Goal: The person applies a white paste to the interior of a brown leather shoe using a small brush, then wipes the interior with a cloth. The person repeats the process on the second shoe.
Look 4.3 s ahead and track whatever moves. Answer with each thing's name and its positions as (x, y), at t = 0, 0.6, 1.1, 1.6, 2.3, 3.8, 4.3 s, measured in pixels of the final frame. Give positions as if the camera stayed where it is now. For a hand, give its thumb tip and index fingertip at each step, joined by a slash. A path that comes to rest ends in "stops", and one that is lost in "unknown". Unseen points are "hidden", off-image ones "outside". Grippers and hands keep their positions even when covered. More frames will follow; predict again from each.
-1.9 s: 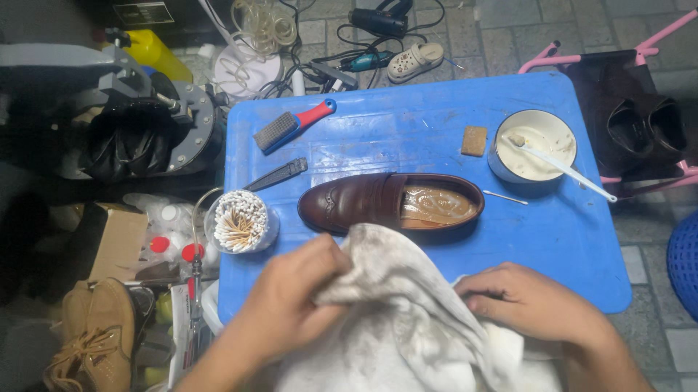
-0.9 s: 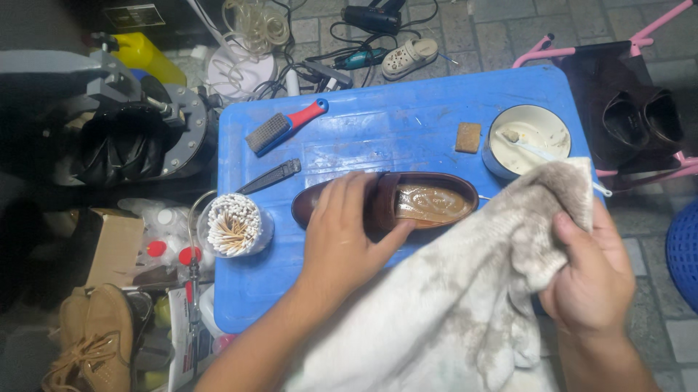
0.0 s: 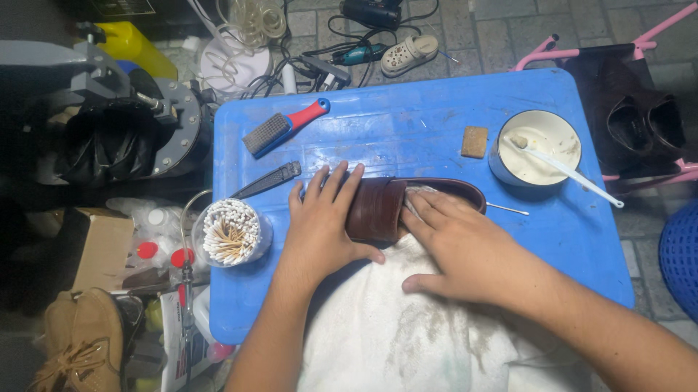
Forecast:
stained white towel: (409, 327) (398, 325) (406, 324) (415, 322) (420, 316) (416, 326) (408, 330)
left hand: (381, 269)/(364, 170) (371, 255)/(363, 167) (369, 256)/(365, 166) (372, 254)/(360, 165) (368, 257)/(367, 157) (368, 256)/(355, 151) (366, 257)/(354, 153)
right hand: (412, 286)/(409, 205) (414, 267)/(455, 238) (392, 285)/(387, 215) (396, 279)/(378, 228) (392, 267)/(362, 237) (408, 264)/(394, 236) (434, 274)/(450, 231)

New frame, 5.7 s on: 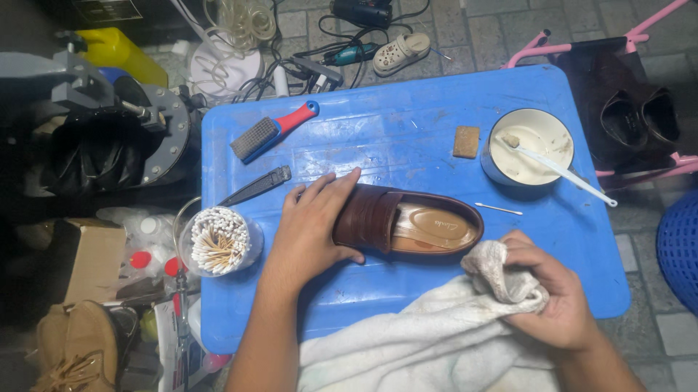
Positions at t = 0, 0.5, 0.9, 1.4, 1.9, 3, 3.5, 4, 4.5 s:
brown leather loafer: (387, 220) (389, 222) (381, 215) (376, 224) (376, 224) (381, 247) (386, 245) (390, 206) (396, 119)
stained white towel: (431, 343) (438, 339) (443, 332) (442, 335) (442, 343) (415, 354) (413, 355) (419, 340) (430, 330)
left hand: (360, 266)/(355, 169) (408, 260)/(411, 220) (453, 231)/(459, 226) (465, 225)/(462, 217) (461, 276)/(453, 238) (350, 269)/(364, 190) (357, 260)/(365, 184) (364, 247)/(364, 170) (392, 157)/(372, 103)
right hand: (504, 313)/(497, 259) (541, 262)/(548, 245) (511, 235)/(529, 221) (483, 239)/(498, 212) (492, 242)/(519, 213) (450, 317)/(502, 237) (457, 316)/(513, 249) (481, 247)/(504, 196) (472, 244)/(481, 206)

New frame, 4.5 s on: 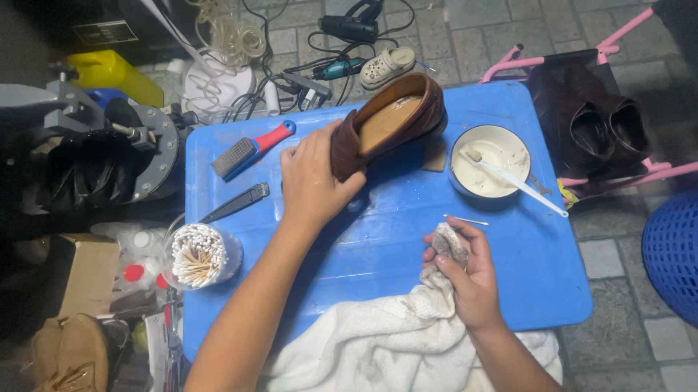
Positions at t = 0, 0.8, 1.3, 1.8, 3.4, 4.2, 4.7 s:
brown leather loafer: (371, 136) (442, 124) (657, 228) (657, 228) (657, 228) (657, 228) (395, 132)
brown leather loafer: hidden hidden (239, 94) (262, 110) (262, 350) (369, 245) (382, 228)
stained white towel: (398, 343) (415, 342) (463, 356) hidden (413, 350) (407, 334) (407, 334)
left hand: (360, 175)/(338, 124) (441, 172)/(426, 88) (276, 138)/(277, 131) (258, 143)/(256, 135) (192, 377)/(175, 364) (453, 320)/(441, 272) (340, 173)/(314, 133)
right hand: (439, 258)/(448, 220) (463, 270)/(473, 235) (610, 329)/(640, 322) (615, 351)/(634, 336) (430, 303)/(424, 285) (425, 325)/(414, 228) (446, 264)/(445, 198)

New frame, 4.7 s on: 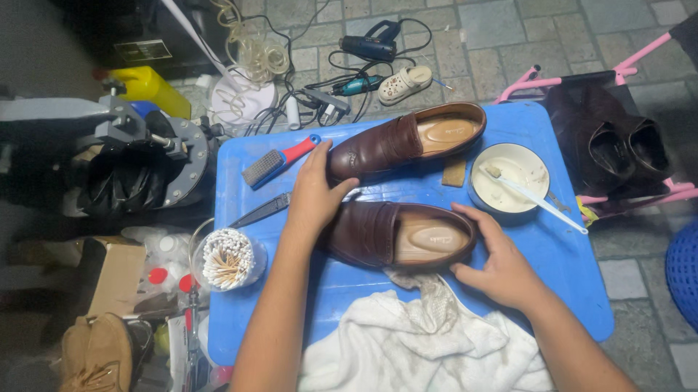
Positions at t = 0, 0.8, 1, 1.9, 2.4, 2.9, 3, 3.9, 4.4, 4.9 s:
brown leather loafer: (405, 142) (417, 155) (417, 159) (413, 154) (415, 157) (413, 155) (415, 156) (405, 155) (412, 151) (416, 151)
brown leather loafer: (393, 234) (379, 222) stops
white toothbrush: (536, 199) (536, 199) (536, 199) (536, 199) (536, 199) (536, 199) (478, 153) (509, 146) (447, 121) (402, 122)
left hand: (352, 180)/(328, 142) (348, 193)/(333, 152) (346, 193)/(332, 152) (344, 190)/(330, 147) (353, 194)/(337, 146) stops
right hand: (455, 270)/(454, 206) (426, 251)/(457, 185) (426, 252)/(454, 186) (397, 156)/(407, 116) (401, 158)/(407, 125) (505, 180)/(519, 160) (521, 199)/(533, 178) (545, 187)/(545, 181) (501, 174)/(500, 165) (449, 168)/(447, 160)

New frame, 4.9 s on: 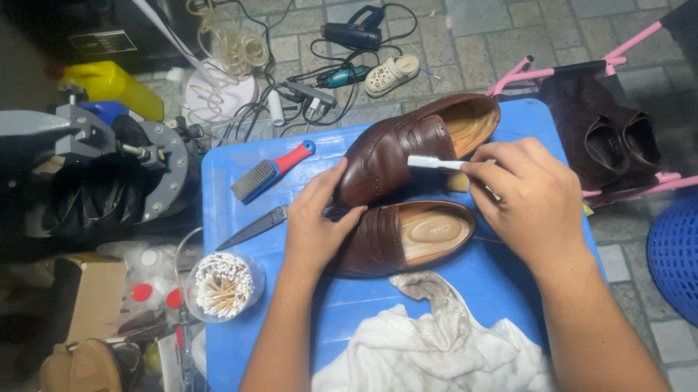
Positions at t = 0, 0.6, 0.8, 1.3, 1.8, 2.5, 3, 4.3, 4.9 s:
brown leather loafer: (414, 147) (410, 147) (407, 147) (398, 146) (400, 149) (399, 146) (396, 151) (399, 142) (394, 147)
stained white towel: (425, 348) (425, 348) (425, 348) (425, 348) (425, 348) (420, 362) (422, 319) (408, 324) (429, 356)
white toothbrush: (458, 166) (458, 174) (437, 188) (434, 187) (485, 166) (545, 209) stops
left hand: (364, 210)/(343, 158) (366, 209)/(341, 160) (368, 209)/(340, 162) (363, 205)/(338, 170) (359, 210)/(334, 166) (358, 206)/(332, 157) (362, 208)/(336, 157) (358, 207)/(333, 166) (348, 205)/(320, 167)
right hand: (471, 182)/(469, 174) (467, 184)/(468, 175) (453, 192)/(451, 184) (449, 192)/(449, 186) (496, 182)/(496, 172) (420, 314)/(425, 289) (463, 173)/(472, 169) (403, 191)/(393, 175) (503, 291)/(498, 262)

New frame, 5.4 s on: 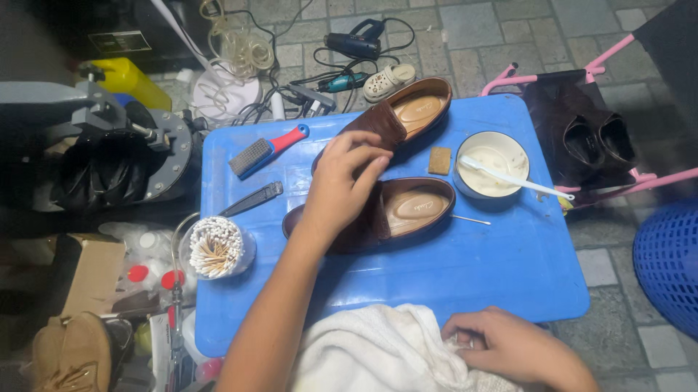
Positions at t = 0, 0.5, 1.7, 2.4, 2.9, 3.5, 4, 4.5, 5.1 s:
brown leather loafer: (373, 215) (373, 215) (387, 217) (390, 221) stops
stained white towel: (387, 351) (411, 348) stops
white toothbrush: (515, 180) (529, 185) (533, 194) (469, 204) (487, 198) (469, 202) (453, 207) (442, 211) (567, 184)
left hand: (385, 165)/(387, 154) outside (394, 256)/(396, 200) (396, 261)/(403, 202) (398, 262)/(404, 203) (408, 264)/(407, 200) (405, 265)/(407, 201) (401, 268)/(409, 205) (398, 267)/(409, 206)
right hand: (459, 355)/(442, 334) (565, 193)/(610, 176) (581, 184)/(570, 186) (499, 192)/(493, 197) (509, 187)/(505, 191) (470, 225)/(474, 212) (453, 222)/(457, 215) (434, 214)/(444, 217) (634, 163)/(600, 177)

